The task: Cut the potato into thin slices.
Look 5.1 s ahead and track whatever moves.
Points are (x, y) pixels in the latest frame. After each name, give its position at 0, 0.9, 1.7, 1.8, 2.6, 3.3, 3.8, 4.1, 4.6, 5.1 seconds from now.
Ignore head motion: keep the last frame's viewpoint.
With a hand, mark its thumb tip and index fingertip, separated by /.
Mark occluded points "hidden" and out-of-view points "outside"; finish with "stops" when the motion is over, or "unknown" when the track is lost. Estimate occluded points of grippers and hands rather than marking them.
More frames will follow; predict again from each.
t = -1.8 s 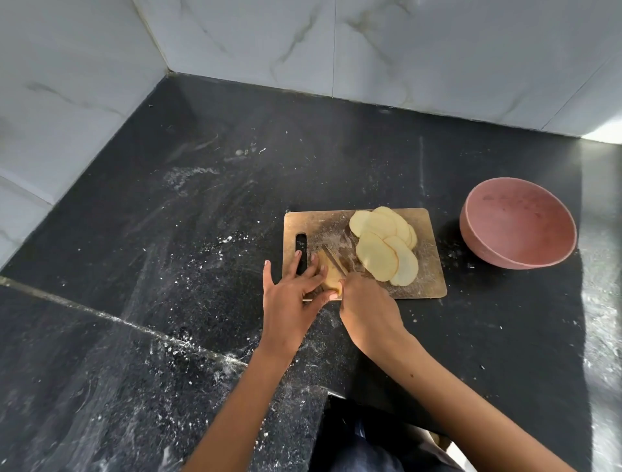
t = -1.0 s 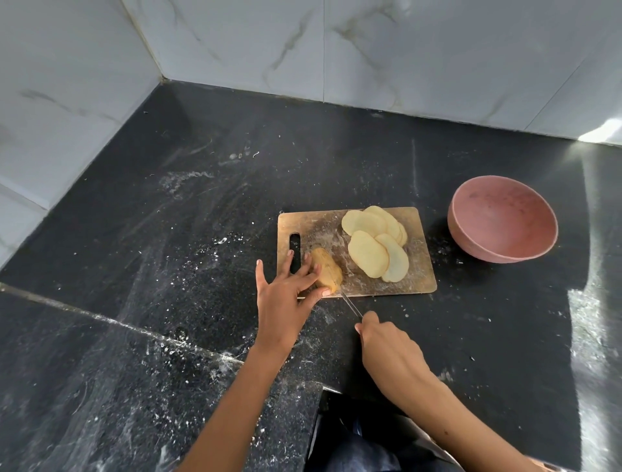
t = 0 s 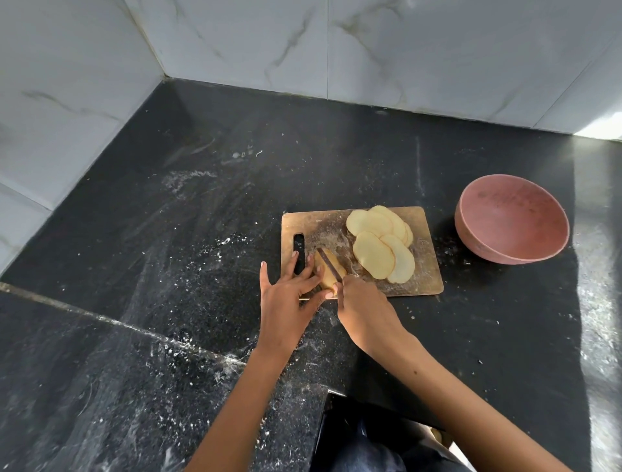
small kitchen knife: (331, 267) (326, 262) (326, 260) (326, 261) (348, 302) (342, 268) (328, 266) (323, 264) (332, 280) (333, 282)
right hand: (338, 287)/(340, 291) (339, 287)/(337, 286) (338, 285)/(335, 283) (338, 283)/(336, 279) (360, 324)/(357, 319) (347, 282)/(353, 294) (336, 290)/(339, 291) (337, 288)/(337, 284) (349, 305)/(345, 296) (348, 307)/(346, 298)

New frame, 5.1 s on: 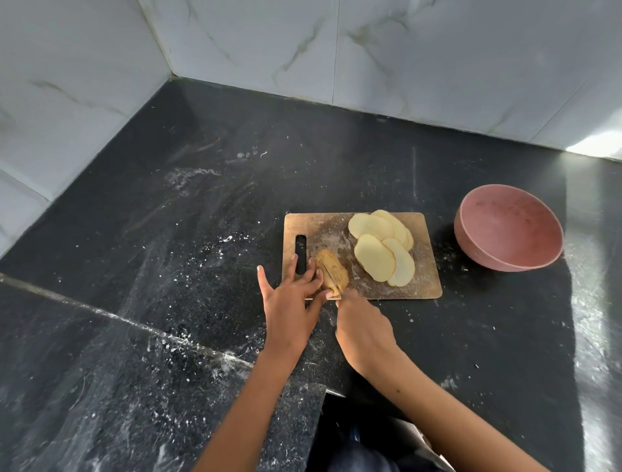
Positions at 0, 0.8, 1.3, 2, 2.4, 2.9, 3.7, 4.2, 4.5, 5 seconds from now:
small kitchen knife: (334, 283) (357, 277) (328, 272) (326, 275) (336, 282) (333, 268) (352, 297) (374, 305) (348, 277) (337, 275)
unpeeled potato piece: (331, 271) (332, 271) (330, 268) (332, 270) (344, 280) (339, 266) stops
left hand: (328, 286)/(322, 270) (325, 290)/(318, 277) (327, 290)/(320, 280) (324, 285)/(325, 280) (327, 285)/(329, 284) (336, 283)/(332, 285) (337, 288)/(333, 293) stops
right hand: (349, 308)/(346, 299) (359, 292)/(365, 298) (336, 289)/(342, 293) (341, 293)/(339, 292) (354, 311)/(351, 295) (349, 295)/(344, 287) (374, 328)/(367, 314) (378, 318)/(389, 337) (354, 294)/(359, 301) (347, 293)/(351, 295)

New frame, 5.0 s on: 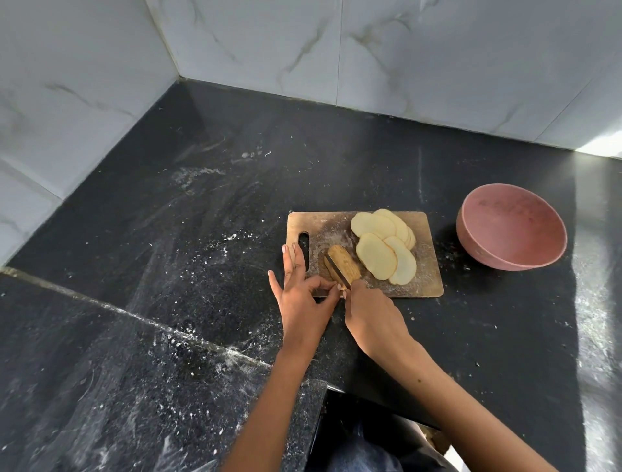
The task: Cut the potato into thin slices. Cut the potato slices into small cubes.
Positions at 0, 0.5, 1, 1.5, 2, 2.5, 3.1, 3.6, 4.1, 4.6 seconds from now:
small kitchen knife: (338, 272) (335, 277) (336, 275) (337, 280) (342, 284) (343, 285) (347, 289) (374, 317) (405, 304) (388, 297)
left hand: (339, 285)/(336, 290) (339, 285)/(335, 292) (339, 285)/(336, 291) (340, 286)/(335, 291) (340, 286)/(334, 292) (337, 285)/(334, 285) (328, 266)/(349, 261) (330, 265)/(346, 259) (339, 281)/(353, 259) (341, 277)/(330, 262)
right hand: (349, 291)/(353, 293) (347, 298)/(348, 293) (346, 294)/(347, 290) (353, 296)/(350, 292) (359, 308)/(355, 294) (370, 320)/(364, 297) (374, 322)/(367, 293) (400, 347)/(392, 338) (408, 320)/(414, 331) (390, 311)/(402, 327)

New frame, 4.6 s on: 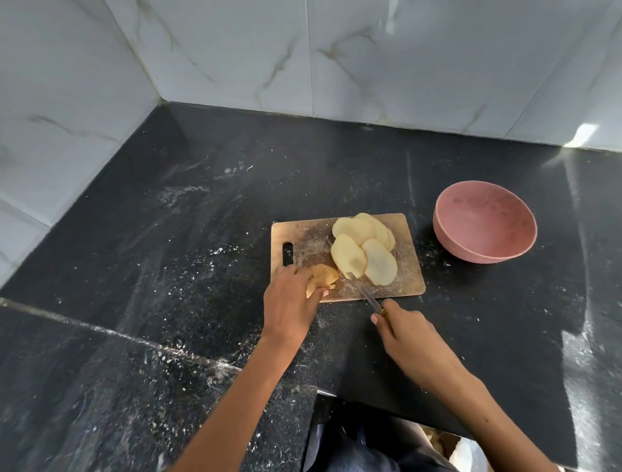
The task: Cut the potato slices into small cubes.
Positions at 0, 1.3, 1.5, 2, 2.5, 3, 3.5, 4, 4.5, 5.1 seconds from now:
small kitchen knife: (369, 298) (346, 282) (346, 279) (343, 279) (338, 275) (337, 275) (344, 284) (357, 276) (343, 276) (330, 268)
left hand: (324, 282)/(313, 268) (328, 288)/(325, 273) stops
right hand: (372, 311)/(384, 326) (345, 291)/(353, 305) (349, 289)/(355, 302) (345, 289)/(351, 302) (340, 288)/(344, 293) (346, 298)/(348, 298) (352, 307)/(355, 307) (361, 295)/(368, 305) (346, 285)/(357, 292) (334, 279)/(342, 282)

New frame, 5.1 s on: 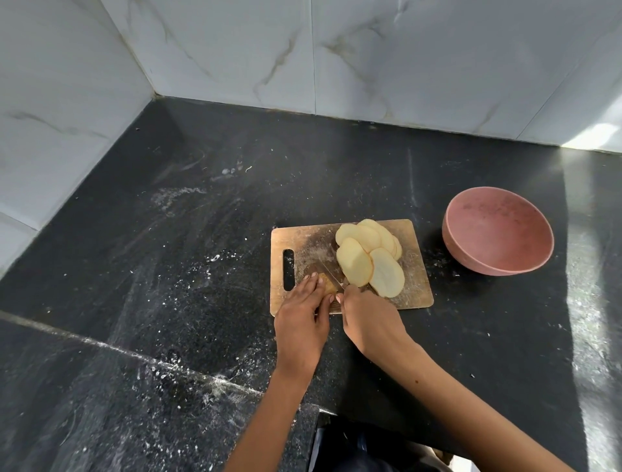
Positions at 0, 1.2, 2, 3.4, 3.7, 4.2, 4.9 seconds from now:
small kitchen knife: (333, 278) (364, 317) (330, 280) (360, 305) (347, 294) (331, 280) (337, 286)
right hand: (338, 290)/(346, 292) (368, 327)/(381, 337) (337, 294)/(345, 295) (367, 318)/(377, 324) (354, 304)/(365, 313) (340, 290)/(346, 290) (344, 295)/(351, 293)

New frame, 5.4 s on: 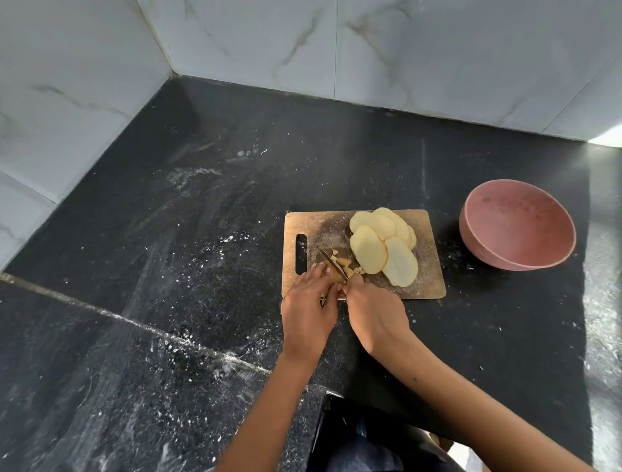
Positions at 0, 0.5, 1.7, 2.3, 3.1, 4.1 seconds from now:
small kitchen knife: (335, 267) (351, 287) (355, 279) (360, 280) (363, 279) (377, 310)
right hand: (353, 289)/(354, 284) (365, 308)/(365, 303) (362, 292)/(373, 306) (366, 294)/(380, 307) (370, 290)/(383, 305) (387, 321)/(402, 335)

